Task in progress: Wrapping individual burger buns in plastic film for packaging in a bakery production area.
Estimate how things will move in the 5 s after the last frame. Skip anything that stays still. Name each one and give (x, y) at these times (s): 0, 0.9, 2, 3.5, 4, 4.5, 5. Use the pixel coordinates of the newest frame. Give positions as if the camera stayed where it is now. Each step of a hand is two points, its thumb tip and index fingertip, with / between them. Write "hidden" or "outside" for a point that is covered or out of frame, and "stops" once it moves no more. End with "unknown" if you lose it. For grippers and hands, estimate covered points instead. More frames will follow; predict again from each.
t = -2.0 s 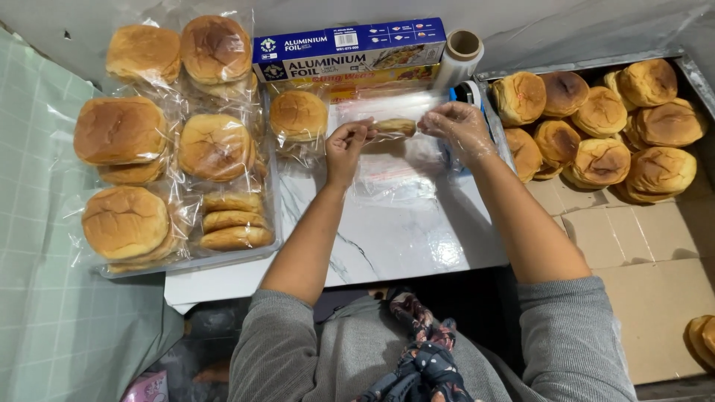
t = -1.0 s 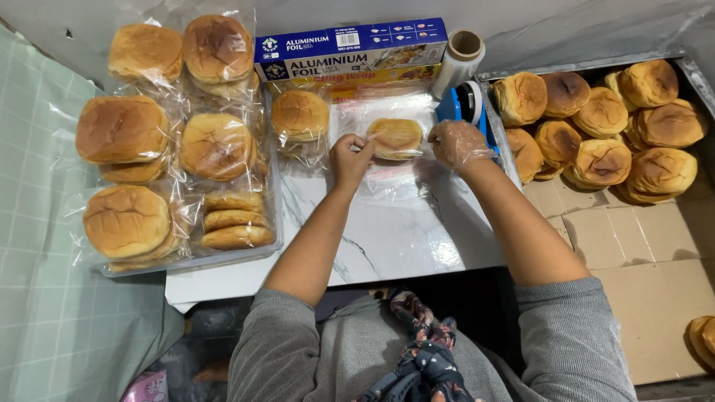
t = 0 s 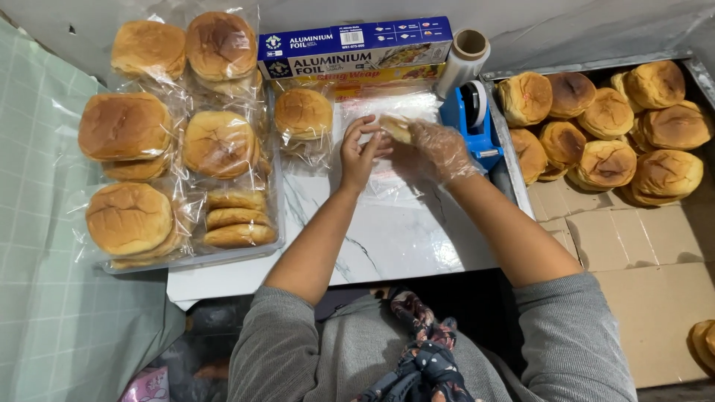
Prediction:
golden bun in clear wrapper: (398, 130) (375, 127) (386, 134) (399, 146) (399, 155) (398, 153) (405, 140)
left hand: (377, 133)/(380, 131) (368, 128)/(373, 121) (384, 136)/(377, 122) (398, 144)/(387, 117) (368, 124)/(372, 123) (357, 126)/(364, 126) (387, 136)/(378, 112)
right hand: (419, 137)/(415, 125) (423, 149)/(425, 136) (453, 121)/(448, 116) (411, 149)/(412, 124) (405, 161)/(405, 141) (403, 154)/(405, 140) (409, 144)/(412, 121)

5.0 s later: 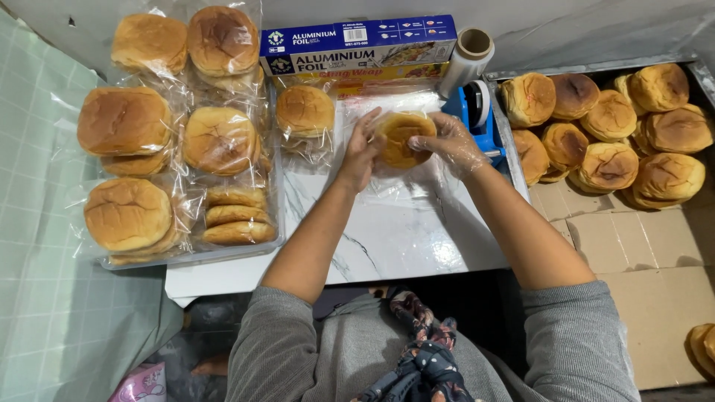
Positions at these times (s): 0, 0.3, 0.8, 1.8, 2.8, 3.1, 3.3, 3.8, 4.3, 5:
golden bun in clear wrapper: (404, 140) (398, 140) (404, 145) (387, 124) (373, 129) (175, 174) (57, 230) (96, 201) (104, 194) (112, 198)
left hand: (386, 136)/(378, 111) (409, 157)/(396, 134) (405, 162)/(397, 135) (386, 136)/(374, 118) (357, 138)/(341, 121) (163, 196)/(138, 178) (54, 258)/(25, 249) (89, 225)/(49, 223) (133, 212)/(20, 214) (92, 234)/(78, 193)
right hand: (408, 144)/(412, 121) (416, 135)/(418, 116) (431, 112)/(437, 109) (421, 183)/(416, 151) (429, 168)/(429, 155) (427, 179)/(423, 155) (432, 171)/(423, 153) (431, 177)/(424, 153) (431, 180)/(425, 153) (421, 182)/(429, 156)

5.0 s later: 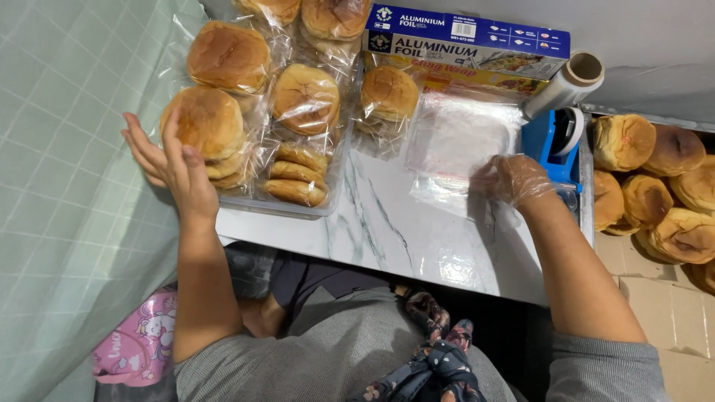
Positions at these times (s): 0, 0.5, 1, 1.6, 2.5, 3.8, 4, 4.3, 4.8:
clear plastic bag: hidden hidden (466, 143) (467, 139) (486, 146) stops
left hand: (184, 148)/(176, 108) (249, 211)/(180, 196) (433, 138)/(439, 114) (425, 128)/(429, 121) (421, 115)/(463, 117) (472, 147)/(468, 146) (476, 147)/(468, 152) (478, 141)/(465, 157) (473, 148)/(471, 144)
right hand: (480, 191)/(496, 168) (492, 191)/(494, 171) (488, 174)/(492, 172) (510, 152)/(509, 150) (564, 145)/(561, 151) (536, 146)/(543, 140) (543, 141)/(550, 138) (517, 153)/(527, 148) (526, 156)/(529, 148)

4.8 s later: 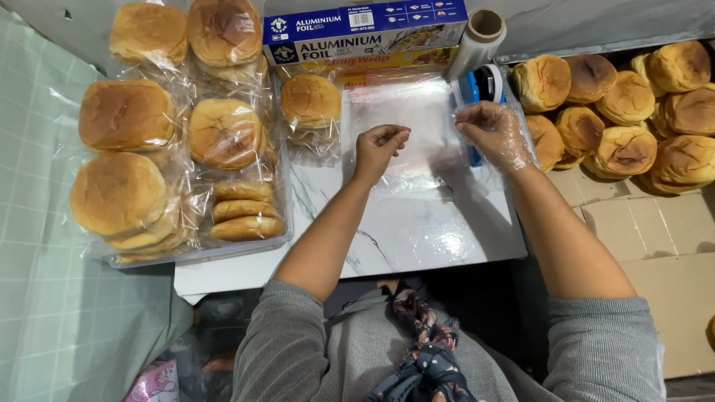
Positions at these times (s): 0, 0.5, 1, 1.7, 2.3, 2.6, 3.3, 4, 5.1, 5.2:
clear plastic bag: (418, 131) (414, 135) (419, 139) (425, 140) (433, 146) (435, 144) (436, 136) (443, 142) (453, 140) (453, 137)
left hand: (409, 133)/(406, 129) (399, 129)/(392, 143) (409, 132)/(400, 134) (412, 134)/(401, 135) (408, 131)/(398, 133) (390, 118)/(396, 127) (385, 115)/(396, 123) (387, 115)/(411, 119) (418, 148)/(417, 124) (420, 150)/(417, 125)
right hand: (458, 127)/(458, 118) (458, 135)/(444, 116) (448, 133)/(457, 134) (454, 121)/(439, 127) (456, 120)/(426, 124) (466, 112)/(432, 110) (472, 122)/(433, 114) (470, 154)/(421, 120) (455, 130)/(457, 77) (461, 119)/(434, 101)

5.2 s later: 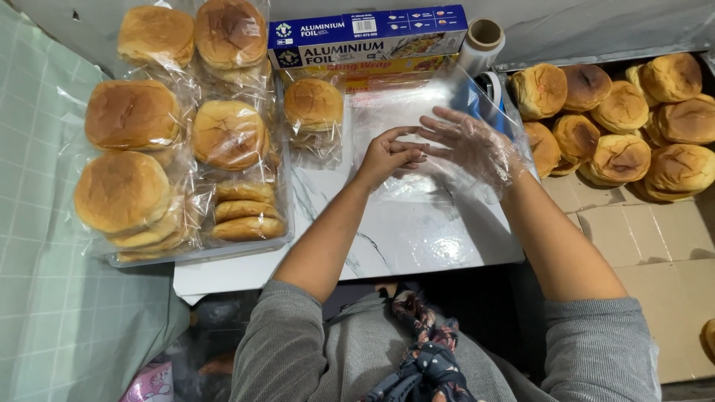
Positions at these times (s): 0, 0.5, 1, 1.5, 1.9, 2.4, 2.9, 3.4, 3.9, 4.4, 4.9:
clear plastic bag: (454, 141) (455, 147) (453, 157) (452, 165) (453, 163) (448, 164) (435, 150) (415, 123) stops
left hand: (421, 153)/(418, 129) (428, 163)/(424, 134) (430, 166)/(426, 131) (406, 133)/(428, 133) (401, 133)/(427, 130) (410, 140)/(417, 121) (397, 130)/(409, 112) (369, 122)/(379, 103) stops
right hand: (461, 123)/(435, 105) (467, 113)/(423, 117) (464, 115)/(410, 134) (452, 120)/(403, 143) (457, 114)/(404, 141) (434, 140)/(410, 122) (435, 139)/(417, 117) (490, 112)/(479, 94) outside (649, 171)/(642, 174) (636, 159)/(639, 149)

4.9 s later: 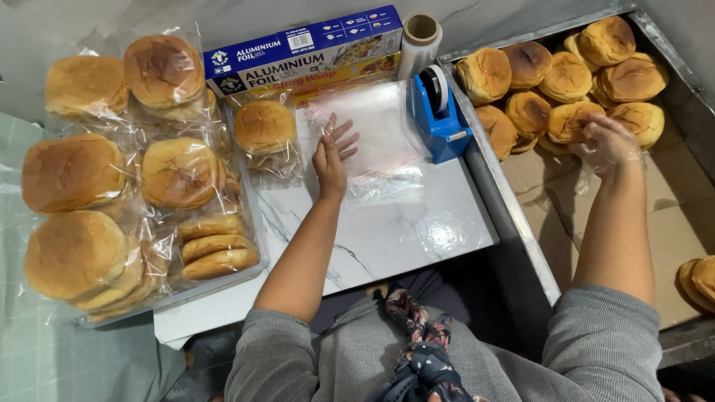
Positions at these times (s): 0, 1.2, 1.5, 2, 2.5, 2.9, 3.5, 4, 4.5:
clear plastic bag: (371, 126) (362, 126) (380, 133) (385, 150) (381, 143) (383, 143) (368, 124) (360, 113) (388, 120)
bun with dark creased top: (574, 122) (409, 109) (389, 134) (377, 155) (365, 142) (367, 146) (347, 131) (344, 128) (377, 139)
left hand: (325, 136)/(332, 115) (318, 133)/(333, 118) (339, 132)/(348, 119) (380, 160)/(365, 122) (381, 161)/(363, 136) (380, 162)/(363, 136) (359, 140)/(343, 131) (334, 131)/(342, 122) (333, 138)/(356, 124)
right hand: (588, 126)/(589, 116) (428, 106)/(424, 77) (400, 133)/(402, 109) (392, 150)/(387, 127) (380, 140)/(386, 117) (386, 141)/(383, 119) (410, 123)/(411, 114) (423, 97)/(419, 83) (392, 124)/(395, 110)

